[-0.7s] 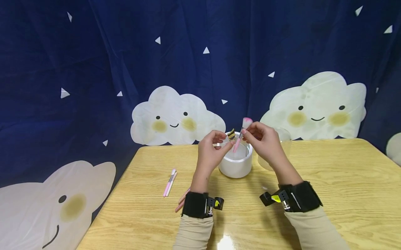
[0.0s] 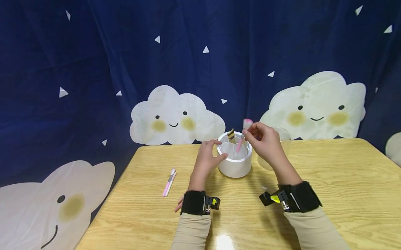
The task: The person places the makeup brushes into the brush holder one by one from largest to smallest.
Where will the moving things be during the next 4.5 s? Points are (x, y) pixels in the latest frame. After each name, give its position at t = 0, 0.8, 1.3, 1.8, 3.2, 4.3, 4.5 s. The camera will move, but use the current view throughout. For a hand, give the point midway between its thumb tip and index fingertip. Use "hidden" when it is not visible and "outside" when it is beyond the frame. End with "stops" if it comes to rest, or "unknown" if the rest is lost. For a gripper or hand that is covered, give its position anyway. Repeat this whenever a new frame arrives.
large pink-tipped makeup brush: (242, 136) (242, 143) (239, 149) (239, 151) (239, 154) stops
right hand: (247, 133) (245, 137) (243, 144) (242, 147) stops

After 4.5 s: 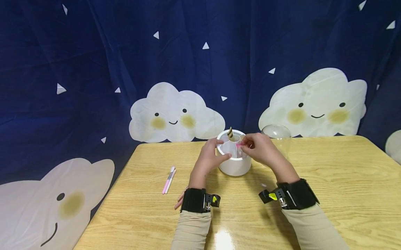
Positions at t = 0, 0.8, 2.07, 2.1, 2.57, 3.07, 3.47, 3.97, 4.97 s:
medium pink and white makeup brush: (168, 181) (168, 181) (168, 181) (168, 181) (168, 181) (169, 180) (169, 179) (170, 173) (194, 152)
left hand: (228, 148) (228, 148) (194, 149) (191, 151) (170, 177) (171, 180) (170, 178) (172, 171) (197, 152)

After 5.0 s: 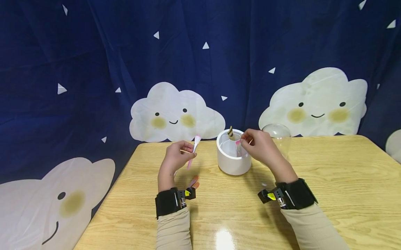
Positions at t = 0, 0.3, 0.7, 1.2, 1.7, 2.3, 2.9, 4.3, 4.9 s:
medium pink and white makeup brush: (194, 151) (207, 148) (219, 149) (223, 150) (225, 149) (236, 142) (244, 140) (242, 147) (241, 148)
left hand: (197, 152) (210, 149) (222, 150) (226, 151) (228, 151) (226, 148) stops
right hand: (244, 141) (240, 142) (232, 140) (232, 138) (234, 139) (242, 133) (248, 130) (246, 144) (244, 144)

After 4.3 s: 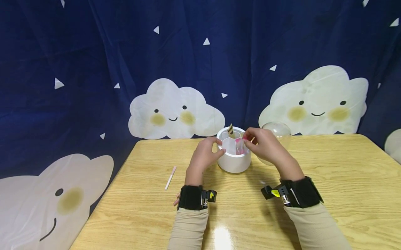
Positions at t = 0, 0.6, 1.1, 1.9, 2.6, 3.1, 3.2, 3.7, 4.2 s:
left hand: (224, 147) (225, 147) (225, 147) (224, 147) (225, 148) (225, 148) (225, 148) (227, 149) (208, 145)
right hand: (246, 142) (245, 143) (245, 144) (247, 142) (248, 137) (252, 131) stops

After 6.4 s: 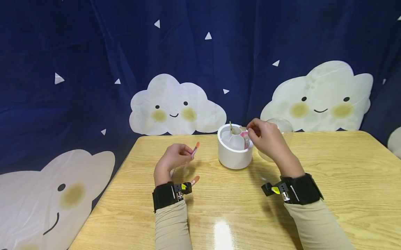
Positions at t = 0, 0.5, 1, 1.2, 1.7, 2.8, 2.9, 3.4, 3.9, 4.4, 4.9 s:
orange-bristled makeup brush: (191, 156) (199, 131) (224, 129) (231, 130) (234, 130) (245, 126) (245, 126) (245, 127) (244, 132) (241, 140) (240, 144)
left hand: (195, 156) (203, 131) (226, 130) (233, 131) (236, 132) (232, 144) (232, 145) (233, 147) (234, 147) (225, 138) (224, 140)
right hand: (251, 130) (249, 131) (238, 128) (235, 127) (238, 125) (249, 121) (249, 121) (249, 121) (246, 127) (243, 134) (241, 140)

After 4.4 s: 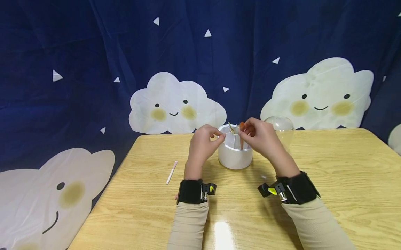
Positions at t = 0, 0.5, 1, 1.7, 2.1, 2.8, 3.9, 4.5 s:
left hand: (225, 137) (224, 138) (224, 139) (224, 139) (224, 139) (224, 139) (222, 138) (202, 155)
right hand: (243, 132) (241, 138) (241, 139) (242, 144) (242, 145) (242, 143) (244, 136) (244, 136)

